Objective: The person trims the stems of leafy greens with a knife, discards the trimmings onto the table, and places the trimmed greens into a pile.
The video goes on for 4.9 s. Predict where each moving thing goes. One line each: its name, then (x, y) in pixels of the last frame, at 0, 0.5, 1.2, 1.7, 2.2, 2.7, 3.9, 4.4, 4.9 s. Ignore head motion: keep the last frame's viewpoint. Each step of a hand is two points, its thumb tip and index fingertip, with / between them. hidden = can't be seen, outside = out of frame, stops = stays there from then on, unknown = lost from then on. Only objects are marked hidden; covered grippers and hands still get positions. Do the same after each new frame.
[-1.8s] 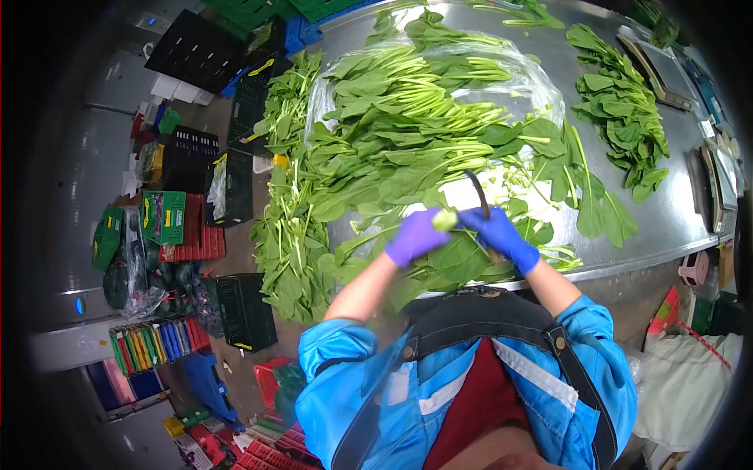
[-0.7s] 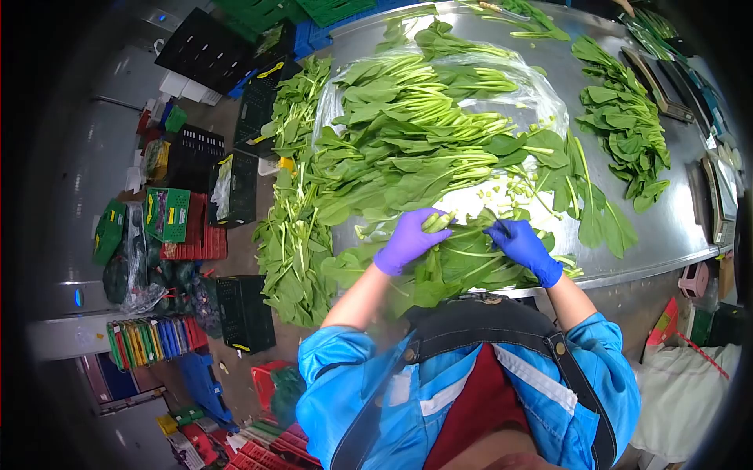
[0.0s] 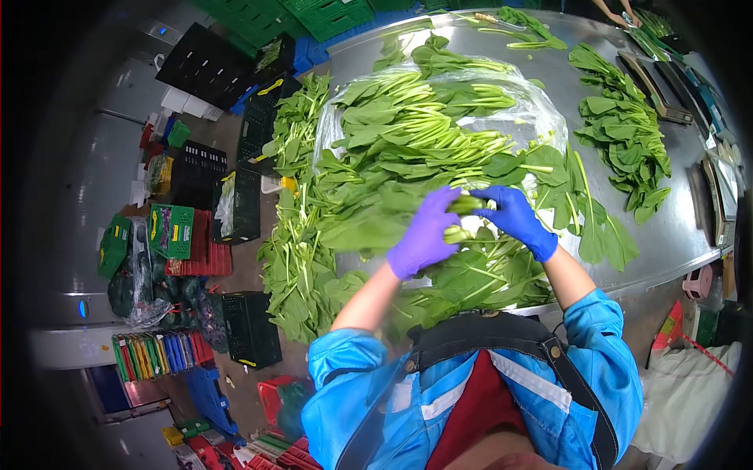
curved knife with wooden handle: (494, 223) (486, 233) (490, 250) (488, 220) (477, 232) (485, 238) (493, 212) (496, 206) (499, 200)
bunch of leafy greens: (435, 239) (443, 265) (442, 270) (419, 254) (437, 266) (436, 278) (414, 262) (427, 273) (448, 273)
left hand: (457, 236)/(458, 221) (467, 264)/(463, 244) (466, 280)/(460, 255) (435, 256)/(432, 233) (462, 271)/(459, 246) (453, 287)/(453, 265) (422, 254)/(431, 221) (442, 266)/(448, 243) (466, 264)/(478, 234)
right hand: (475, 214)/(472, 192) (496, 234)/(476, 210) (467, 267)/(467, 254) (488, 230)/(486, 217) (487, 237)/(471, 212) (464, 258)/(465, 245) (495, 212)/(486, 204) (504, 202)/(510, 184) (502, 210)/(501, 198)

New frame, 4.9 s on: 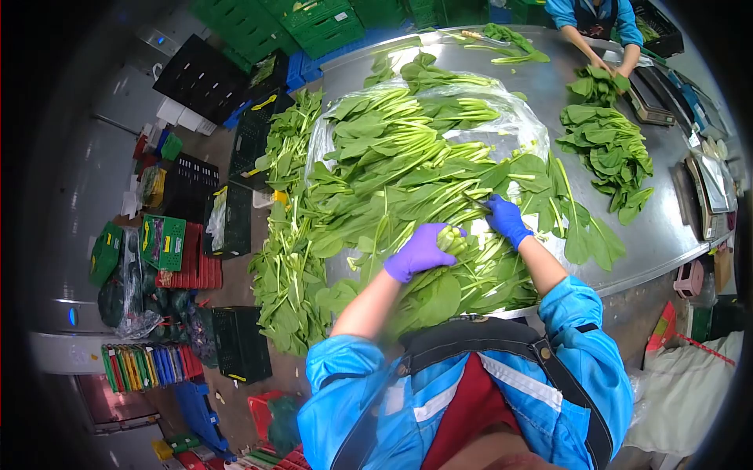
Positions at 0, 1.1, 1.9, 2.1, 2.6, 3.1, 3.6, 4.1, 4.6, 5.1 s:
curved knife with wooden handle: (484, 207) (484, 235) (485, 197) (484, 207) (487, 219) (480, 230) (477, 213) (476, 209) (475, 206) (492, 178)
bunch of leafy greens: (435, 273) (441, 280) (401, 252) (433, 264) (422, 278) (421, 272) (426, 257) (396, 242) (432, 252) (425, 201)
left hand: (453, 263)/(463, 235) (454, 279)/(458, 245) (413, 251)/(412, 201) (447, 264)/(463, 220) (439, 273)/(454, 237) (430, 271)/(436, 248) (442, 259)/(443, 217) (406, 230)/(410, 200) (451, 250)/(458, 215) (403, 171)/(423, 137)
right hand: (487, 216)/(486, 205) (459, 248)/(456, 235) (481, 202)/(483, 191) (470, 229)/(471, 218) (489, 225)/(481, 212) (463, 244)/(469, 234) (461, 228)/(463, 226) (466, 188)/(462, 179) (474, 209)/(468, 195) (469, 195)/(465, 152)

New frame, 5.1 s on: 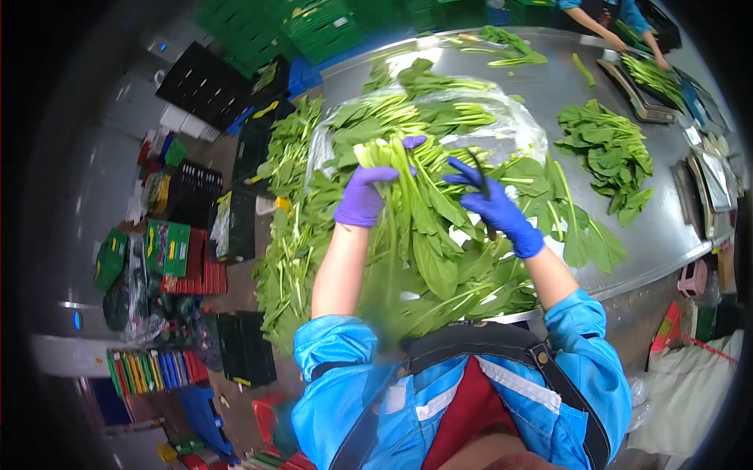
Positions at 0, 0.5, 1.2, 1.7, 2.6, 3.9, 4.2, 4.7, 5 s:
curved knife with wooden handle: (484, 184) (566, 150) (535, 180) (513, 199) (463, 255) (479, 213) (472, 221) (483, 237) (471, 248)
bunch of leafy greens: (409, 211) (557, 155) (616, 139) (599, 140) hidden hidden hidden hidden hidden
handful of untrimmed leafy greens: hidden hidden hidden hidden (369, 174) (386, 162) (376, 215) (386, 247) hidden
left hand: (393, 181)/(413, 146) (552, 119)/(547, 112) (486, 223)/(485, 221) (448, 201)/(449, 190) (423, 251)/(425, 232) (365, 164)/(370, 144) (359, 225)/(359, 208) (441, 261)/(443, 245) (438, 259)/(438, 240)
right hand: (460, 203)/(456, 159) (543, 161)/(539, 148) (623, 115)/(640, 120) (497, 207)/(492, 201) (453, 254)/(438, 260) (470, 214)/(458, 220) (461, 219)/(449, 225) (472, 228)/(459, 233) (468, 250)/(465, 243)

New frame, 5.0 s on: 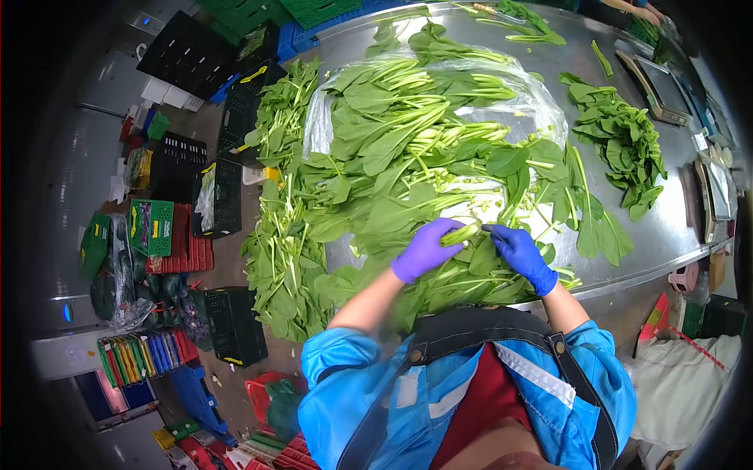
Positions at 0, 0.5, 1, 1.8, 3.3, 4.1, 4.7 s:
curved knife with wooden handle: (495, 236) (506, 242) (496, 236) (504, 241) (505, 214) (465, 181) (512, 190)
bunch of leafy greens: (440, 246) (413, 246) (425, 252) (430, 255) (420, 237) (424, 204) (399, 141)
left hand: (463, 247)/(462, 226) (435, 230)/(442, 225) (469, 248)/(461, 231) (461, 251)/(460, 234) (446, 228)/(445, 211) (413, 162)/(424, 154) (441, 126)/(439, 118)
right hand: (493, 238)/(489, 229) (504, 246)/(498, 240) (495, 237)/(484, 231) (498, 249)/(491, 236) (496, 219)/(488, 207) (444, 200)/(440, 179) (500, 192)/(499, 179)

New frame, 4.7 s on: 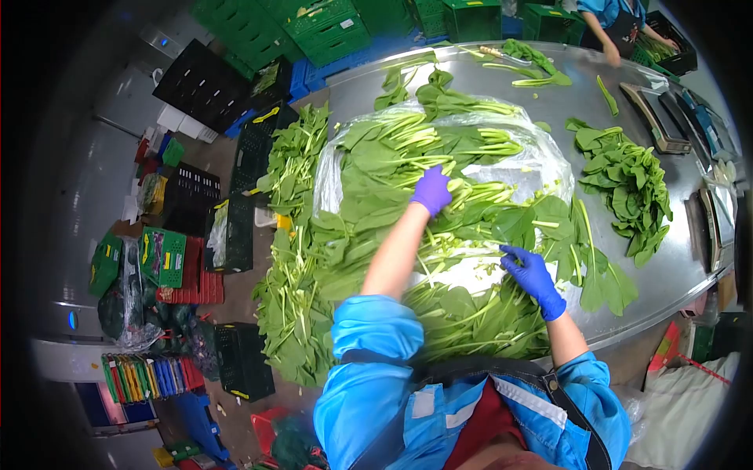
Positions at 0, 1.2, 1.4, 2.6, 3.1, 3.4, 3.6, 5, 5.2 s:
curved knife with wooden handle: (515, 260) (517, 260) (523, 246) (476, 210) (500, 272) (492, 289) (511, 278) hidden hidden
bunch of leafy greens: (406, 206) (443, 305) (440, 279) (378, 305) (430, 332) (446, 331) (434, 338) (320, 324) (340, 322)
left hand: (447, 191)/(445, 181) (474, 292)/(469, 265) (467, 256)/(465, 236) (406, 294)/(410, 269) (456, 336)/(464, 309) (471, 339)/(476, 293) (458, 341)/(461, 299) (311, 307)/(296, 275) (343, 314)/(322, 267)
right hand: (503, 263)/(503, 248) (493, 273)/(498, 284) (505, 248)/(495, 246) (452, 220)/(452, 201) (481, 293)/(478, 277) (499, 293)/(482, 272) (505, 283)/(496, 265) (431, 280)/(441, 270) (435, 278)/(444, 268)

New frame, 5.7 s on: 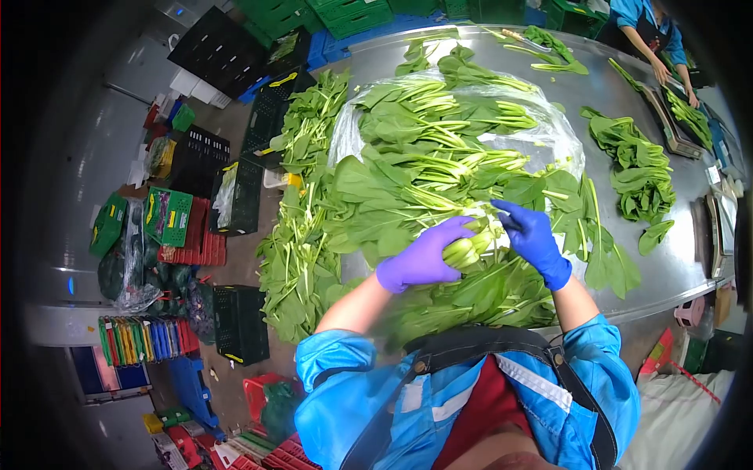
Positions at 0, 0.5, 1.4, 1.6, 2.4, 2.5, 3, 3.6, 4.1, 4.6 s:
curved knife with wooden handle: (507, 219) (503, 225) (531, 188) (578, 180) (553, 192) (549, 194) (529, 204) (511, 263) (531, 253) (534, 249)
bunch of leafy greens: (449, 262) (448, 262) (494, 202) (537, 209) (636, 163) (639, 172) stops
bunch of leafy greens: hidden hidden hidden hidden (415, 169) (407, 175) (426, 169) (466, 286) (460, 281) (472, 281)
left hand: (459, 274)/(476, 235) (458, 277)/(478, 236) (514, 162)/(515, 142) (567, 147)/(567, 136) (451, 168)/(458, 154) (449, 169)/(458, 153) (467, 167)/(458, 126) (493, 275)/(491, 265) (488, 275)/(491, 263) (485, 252)/(459, 213)
right hand: (503, 220)/(495, 201) (488, 243)/(481, 208) (508, 215)/(514, 171) (552, 194)/(549, 175) (627, 140)/(637, 133) (593, 156)/(600, 140) (515, 204)/(509, 182) (516, 268)/(509, 247) (527, 257)/(522, 243) (507, 261)/(507, 258)

